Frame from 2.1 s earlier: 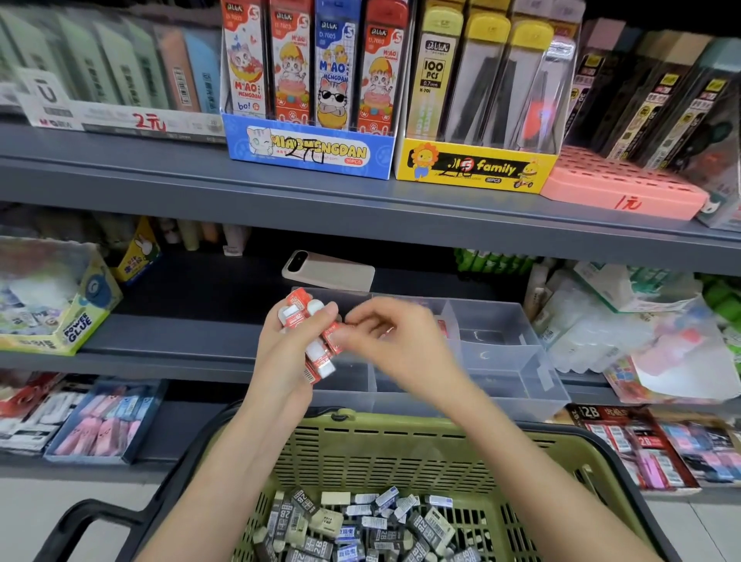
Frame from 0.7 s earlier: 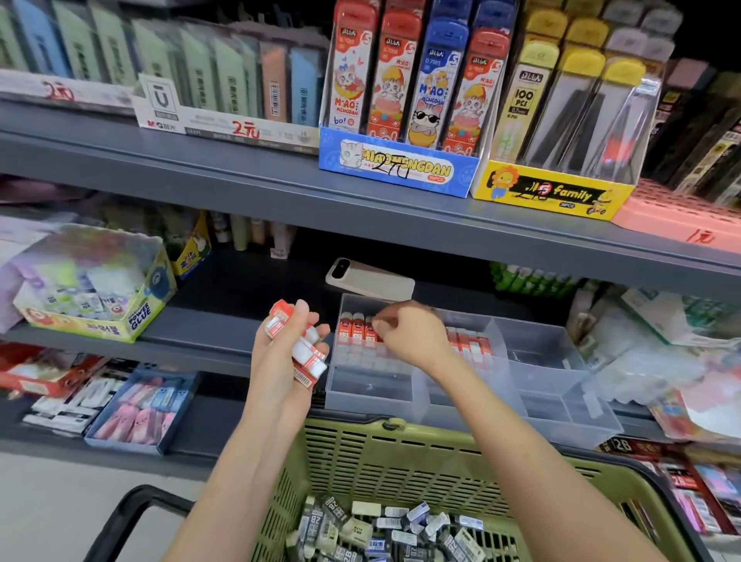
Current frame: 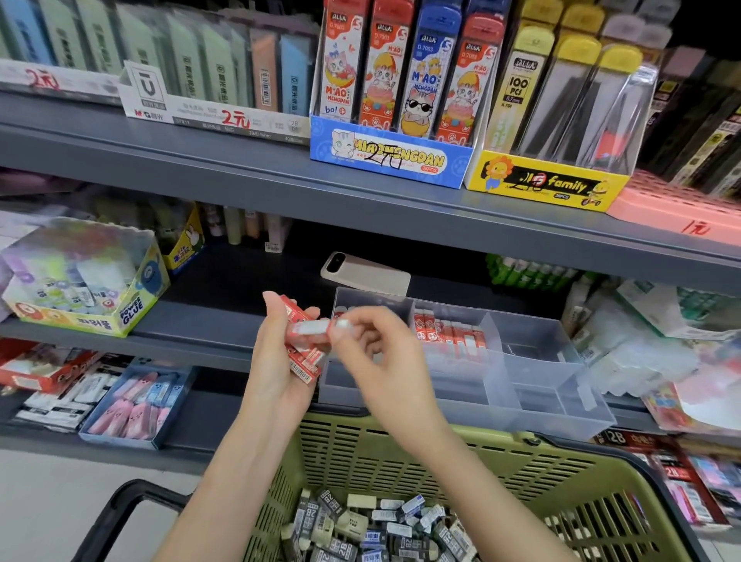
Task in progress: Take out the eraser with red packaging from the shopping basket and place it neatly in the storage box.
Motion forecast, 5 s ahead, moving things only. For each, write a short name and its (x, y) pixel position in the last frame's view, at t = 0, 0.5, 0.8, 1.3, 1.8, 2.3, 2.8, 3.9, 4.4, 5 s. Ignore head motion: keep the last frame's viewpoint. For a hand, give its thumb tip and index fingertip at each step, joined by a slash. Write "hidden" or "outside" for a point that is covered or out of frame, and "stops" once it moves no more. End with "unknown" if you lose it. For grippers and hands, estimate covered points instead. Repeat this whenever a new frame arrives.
bunch of red-wrapped erasers: (299, 344) (345, 344) (358, 346) (360, 366) (346, 363) (319, 347) (302, 340) (343, 357) (376, 367) hidden
red-wrapped eraser: (313, 331) (464, 326) hidden hidden hidden hidden hidden hidden hidden hidden
red-wrapped eraser: hidden hidden hidden (385, 357) (398, 367) (400, 316) (380, 326) (409, 334) hidden hidden
red-wrapped eraser: hidden hidden hidden hidden hidden hidden hidden (470, 321) (458, 335) hidden
red-wrapped eraser: hidden hidden hidden hidden hidden hidden hidden (348, 334) (395, 337) (405, 363)
left hand: (268, 292)/(305, 296) (365, 314)/(364, 309) (378, 317)/(379, 312) (400, 334)/(410, 341) (389, 335)/(382, 334) (331, 294)/(333, 311) (295, 300)/(309, 298) (326, 295)/(369, 301) (378, 298)/(415, 321) (399, 328)/(400, 336)
right hand: (331, 329)/(331, 327) (462, 287)/(473, 289) (451, 319)/(442, 323) (391, 334)/(381, 326) (382, 379)/(369, 363) (395, 294)/(404, 296) (375, 310)/(381, 315) (467, 309)/(491, 346) (460, 315)/(467, 338) (396, 366)/(390, 334)

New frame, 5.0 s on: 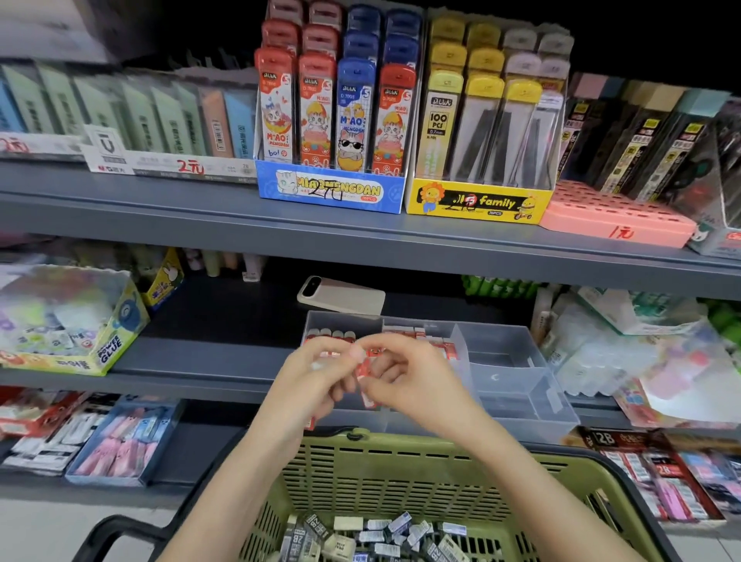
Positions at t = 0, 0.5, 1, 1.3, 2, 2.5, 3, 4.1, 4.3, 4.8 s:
red-wrapped eraser: (366, 380) (367, 339) hidden hidden hidden hidden hidden hidden hidden hidden
red-wrapped eraser: (311, 417) (303, 360) (312, 351) (332, 352) (363, 346) (374, 346) stops
left hand: (358, 347)/(361, 355) (306, 353)/(303, 324) (314, 335)/(315, 319) (320, 327)/(322, 300) (358, 374)/(353, 336) (321, 397)/(321, 383) outside outside outside outside
right hand: (359, 384)/(349, 353) (358, 334)/(366, 324) (336, 321)/(332, 326) (323, 362)/(311, 323) (359, 337)/(356, 323) (403, 392)/(397, 387) outside outside outside outside

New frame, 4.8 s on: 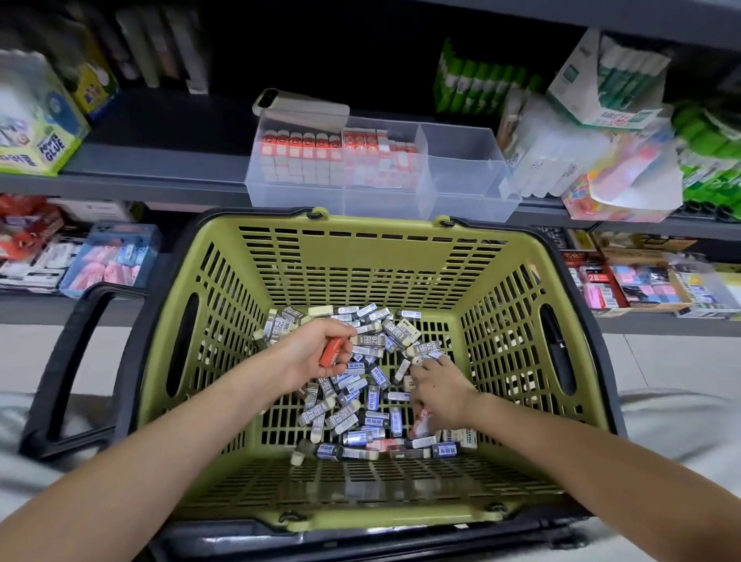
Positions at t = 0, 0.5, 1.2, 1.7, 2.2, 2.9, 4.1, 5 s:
red-wrapped eraser: (332, 350) (340, 373) (317, 339) (305, 303) (266, 180) (208, 157) (298, 143) hidden
red-wrapped eraser: (419, 423) (345, 369) (325, 320) (314, 282) (280, 144) (215, 112) (217, 134) (416, 124)
red-wrapped eraser: (386, 444) (386, 444) (377, 449) (365, 368) (399, 148) (275, 137) (267, 135) (267, 135)
left hand: (356, 335)/(357, 339) (368, 337)/(367, 340) (340, 316)/(344, 312) (330, 276)/(325, 271) (290, 128)/(295, 136) (205, 84)/(223, 113) (207, 117)/(206, 104) (383, 139)/(379, 124)
right hand: (422, 421)/(416, 407) (352, 386)/(346, 380) (371, 442)/(393, 450) (364, 355)/(368, 365) (404, 138)/(416, 140) (275, 124)/(282, 122) (291, 135)/(290, 129) (411, 123)/(426, 104)

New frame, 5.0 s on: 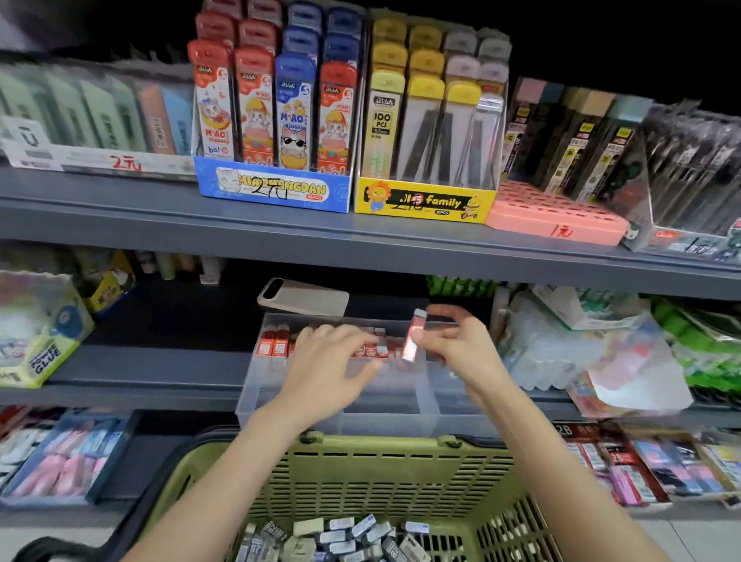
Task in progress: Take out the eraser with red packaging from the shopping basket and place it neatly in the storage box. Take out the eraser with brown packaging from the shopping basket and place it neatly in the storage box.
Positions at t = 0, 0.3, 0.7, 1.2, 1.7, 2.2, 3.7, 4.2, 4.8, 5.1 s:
red-wrapped eraser: (413, 335) (395, 339) stops
bunch of brown-wrapped erasers: hidden hidden hidden hidden hidden hidden (258, 544) outside (141, 535) (127, 557)
left hand: (382, 353)/(377, 332) (391, 375)/(387, 342) (389, 374)/(386, 341) (313, 459)/(316, 455) (297, 552)/(308, 508) outside/(324, 558) (305, 549)/(296, 536) (297, 545)/(283, 531) (188, 509)/(187, 491) (180, 539)/(189, 494)
right hand: (409, 335)/(421, 313) (395, 337)/(397, 333) (391, 334)/(402, 345) (397, 469)/(398, 479) outside outside/(368, 545) (373, 551)/(369, 541) outside outside outside

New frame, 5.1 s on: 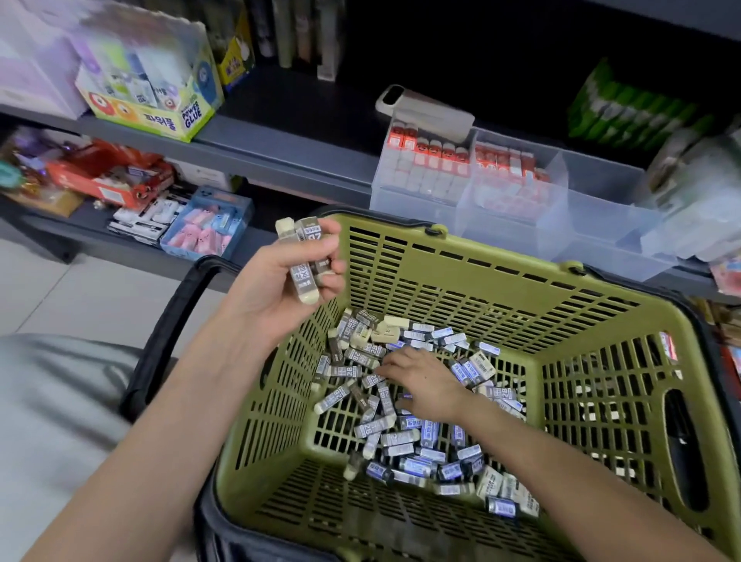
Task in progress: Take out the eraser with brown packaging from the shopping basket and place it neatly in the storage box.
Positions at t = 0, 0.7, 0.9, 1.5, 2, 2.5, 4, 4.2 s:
bunch of brown-wrapped erasers: (303, 257) (308, 257) (307, 258) (340, 304) (357, 305) (332, 276) (410, 248) (396, 234)
left hand: (349, 251)/(346, 231) (345, 253)/(348, 234) (348, 254)/(349, 235) (378, 286)/(369, 289) (397, 279)/(390, 283) (355, 240)/(365, 246) (436, 221)/(436, 220) (422, 208)/(426, 208)
right hand: (396, 397)/(375, 364) (350, 409)/(379, 388) (348, 420)/(377, 413) (385, 333)/(389, 343) (364, 303)/(387, 309) (361, 365)/(370, 344) (441, 236)/(439, 218) (430, 224)/(435, 180)

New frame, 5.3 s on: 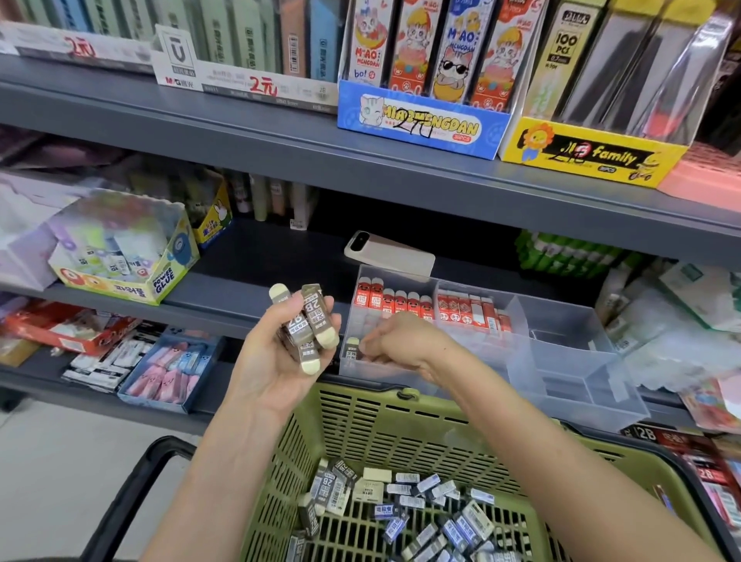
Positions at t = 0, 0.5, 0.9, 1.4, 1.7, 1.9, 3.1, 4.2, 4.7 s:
brown-wrapped eraser: hidden (331, 317) (394, 341) (365, 350) stops
brown-wrapped eraser: hidden hidden hidden hidden (329, 316) (339, 325) (378, 348) hidden (378, 354)
brown-wrapped eraser: hidden hidden hidden hidden hidden hidden hidden (317, 353) (403, 330)
left hand: (310, 298)/(318, 293) (323, 303)/(331, 296) (304, 293)/(307, 290) (311, 296)/(316, 292) (330, 304)/(335, 293) (337, 314)/(349, 300) (308, 298)/(327, 297) (341, 316)/(328, 295) (317, 302)/(326, 297)
right hand: (366, 348)/(365, 350) (325, 333)/(336, 304) (388, 323)/(390, 328) (374, 348)/(377, 351) (343, 285)/(333, 282) (334, 307)/(334, 301) (389, 351)/(378, 329) (324, 332)/(334, 316) (401, 316)/(389, 311)

